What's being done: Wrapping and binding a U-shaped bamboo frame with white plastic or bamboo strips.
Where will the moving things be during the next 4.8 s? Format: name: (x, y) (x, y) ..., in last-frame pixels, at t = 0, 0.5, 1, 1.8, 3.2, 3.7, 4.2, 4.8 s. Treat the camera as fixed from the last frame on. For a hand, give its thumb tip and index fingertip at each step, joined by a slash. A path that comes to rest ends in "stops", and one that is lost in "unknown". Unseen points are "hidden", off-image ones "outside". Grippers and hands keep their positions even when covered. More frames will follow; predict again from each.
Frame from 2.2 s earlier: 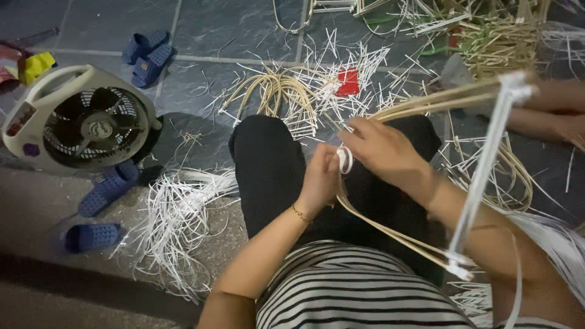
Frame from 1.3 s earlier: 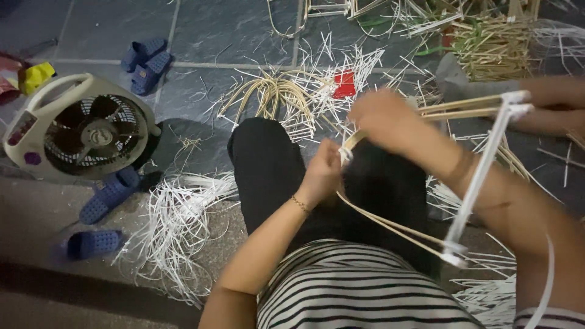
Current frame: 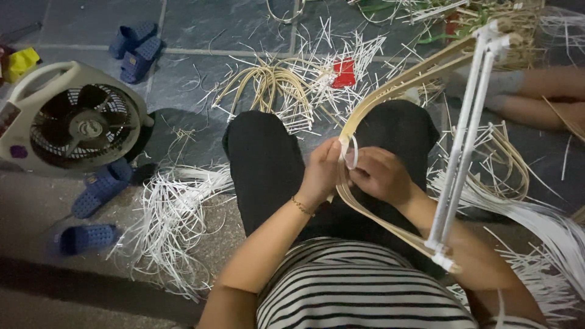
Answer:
U-shaped bamboo frame with white crossbars: (346, 146) (350, 146) (348, 146) (348, 141) (368, 174) (367, 162) (367, 164) (378, 156)
green-handled scissors: hidden hidden hidden hidden (412, 262) (412, 262) (413, 254) (402, 214)
white binding strip: (352, 152) (350, 150) (349, 147) (347, 145) (400, 165) (411, 158) (417, 152) (421, 142)
left hand: (338, 143)/(351, 144) (341, 145)/(354, 148) (341, 144)/(353, 150) (340, 140)/(351, 148) (350, 169)/(363, 183) (365, 159)/(366, 174) (366, 165)/(372, 175) (376, 166)/(386, 154)
right hand: (350, 170)/(351, 159) (350, 165)/(349, 157) (350, 163)/(349, 155) (347, 165)/(348, 157) (441, 159)/(442, 160) (414, 275)/(425, 254) (418, 259)/(418, 262) (378, 237)/(404, 205)

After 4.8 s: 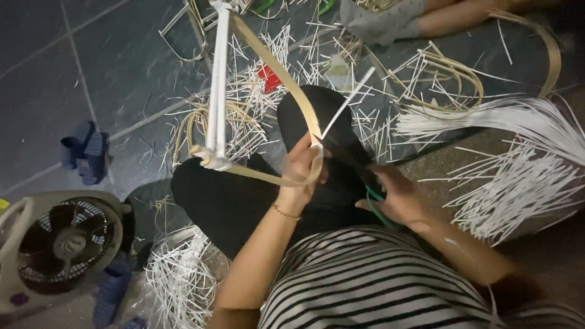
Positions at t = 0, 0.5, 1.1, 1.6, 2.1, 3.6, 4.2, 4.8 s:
U-shaped bamboo frame with white crossbars: (315, 137) (268, 148) (232, 152) (238, 171) (235, 173) (245, 174) (246, 169) (254, 177)
green-handled scissors: (364, 178) (421, 202) hidden hidden hidden hidden hidden hidden
white binding strip: (489, 292) (489, 292) (441, 252) (338, 207) (272, 215) (198, 125) (254, 205) (212, 122)
left hand: (317, 148)/(324, 131) (267, 151)/(260, 133) (223, 173)/(208, 170) (231, 185)/(222, 167) (234, 184)/(228, 173) (238, 187)/(231, 172) (236, 180)/(235, 168) (246, 192)/(240, 177)
right hand: (360, 207)/(369, 165) (426, 213)/(441, 190) (467, 219)/(448, 210) (321, 158)/(312, 157) (260, 197)/(252, 195) (233, 161)/(245, 158) (250, 196)/(243, 196) (223, 143)/(244, 146)

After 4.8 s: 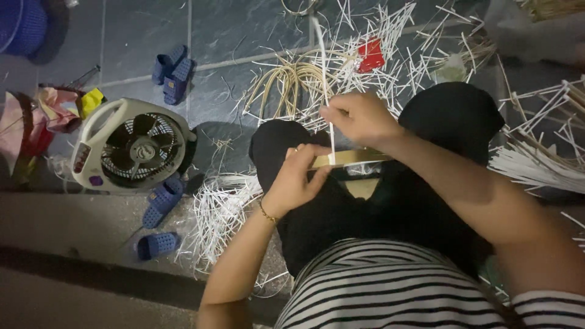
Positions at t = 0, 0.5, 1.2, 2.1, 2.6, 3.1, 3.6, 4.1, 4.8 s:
U-shaped bamboo frame with white crossbars: (344, 157) (336, 152) (341, 158) (344, 157) (299, 135) (341, 140) (350, 142) (351, 138) (339, 132)
white binding strip: (325, 87) (333, 175) (324, 118) (333, 141) (292, 120) (331, 142) (337, 147) (337, 145) (343, 154)
left hand: (329, 169)/(329, 152) (325, 162)/(327, 148) (331, 169)/(333, 151) (332, 169)/(336, 148) (292, 126)/(297, 118) (321, 143)/(336, 141) (328, 145)/(342, 146) (332, 145)/(344, 149) (336, 148)/(342, 142)
right hand: (324, 111)/(342, 122) (346, 154)/(350, 152) (326, 134)/(338, 145) (331, 137)/(341, 145) (430, 73)/(424, 77) (357, 157)/(352, 152) (344, 143)/(350, 136) (350, 144)/(354, 125) (347, 166)/(346, 150)

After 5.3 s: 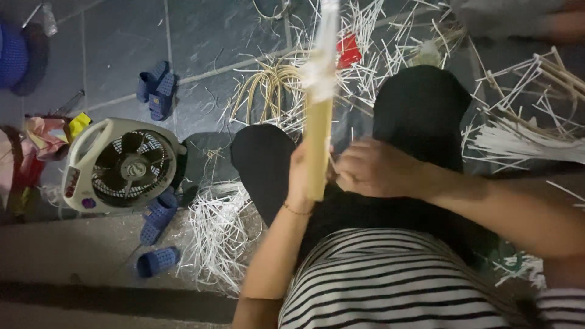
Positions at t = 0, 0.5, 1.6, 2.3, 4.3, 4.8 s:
U-shaped bamboo frame with white crossbars: (317, 137) (325, 155) (361, 141) (375, 133) hidden (276, 118)
green-handled scissors: hidden hidden (473, 223) (471, 217) (496, 211) (496, 211)
white binding strip: (331, 160) (334, 146) (379, 154) (398, 144) hidden hidden
left hand: (320, 143)/(327, 144) (326, 141)/(335, 139) (361, 130)/(359, 131) (374, 127)/(374, 129) unknown
right hand: (343, 177)/(345, 172) (344, 177)/(334, 171) (470, 236)/(478, 217) (462, 224)/(476, 206) outside outside

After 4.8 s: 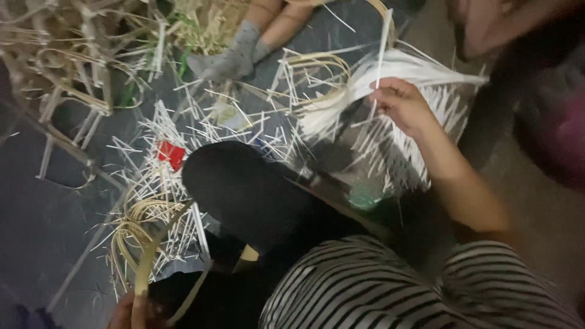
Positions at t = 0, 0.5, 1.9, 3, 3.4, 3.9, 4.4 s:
U-shaped bamboo frame with white crossbars: (142, 279) (148, 302) (171, 277) (105, 292) (166, 288) (166, 288) (164, 296)
white binding strip: (380, 64) (207, 216) (165, 208) (234, 278) (255, 312) (247, 314) (163, 294)
left hand: (138, 302)/(142, 294) (140, 311)/(150, 288) (164, 289)/(166, 293) (109, 304)/(120, 298) (164, 309)/(164, 303) (169, 306)/(156, 289) (166, 304)/(154, 293)
right hand: (375, 93)/(371, 91) (167, 302)/(164, 300) (178, 276)/(176, 269) (181, 265)/(178, 257) (205, 293)/(202, 295) (193, 293)/(187, 296) (162, 287)/(163, 277)

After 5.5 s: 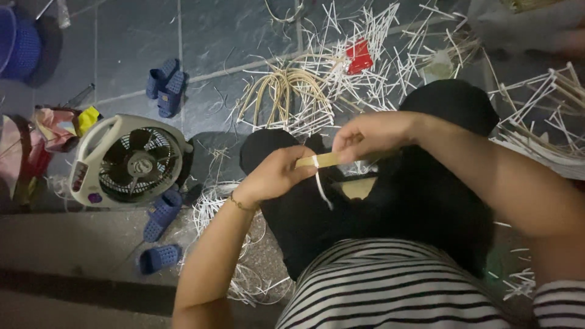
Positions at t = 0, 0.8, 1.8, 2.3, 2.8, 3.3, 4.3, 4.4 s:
U-shaped bamboo frame with white crossbars: (327, 160) (327, 152) (329, 164) (330, 156) (334, 159) (334, 154) (307, 127) (315, 134)
white binding strip: (321, 187) (334, 205) (331, 123) (344, 181) (316, 122) (332, 193) (327, 133) (336, 138)
left hand: (315, 170)/(316, 165) (317, 162)/(320, 156) (319, 174)/(320, 158) (320, 166)/(322, 154) (323, 172)/(322, 152) (322, 164)/(323, 151) (295, 133)/(305, 127) (306, 138)/(318, 134)
right hand: (339, 157)/(342, 161) (324, 190)/(322, 183) (329, 135)/(340, 143) (329, 195)/(329, 189) (317, 140)/(331, 149) (333, 186)/(328, 183) (375, 122)/(369, 112) (358, 146)/(354, 142)

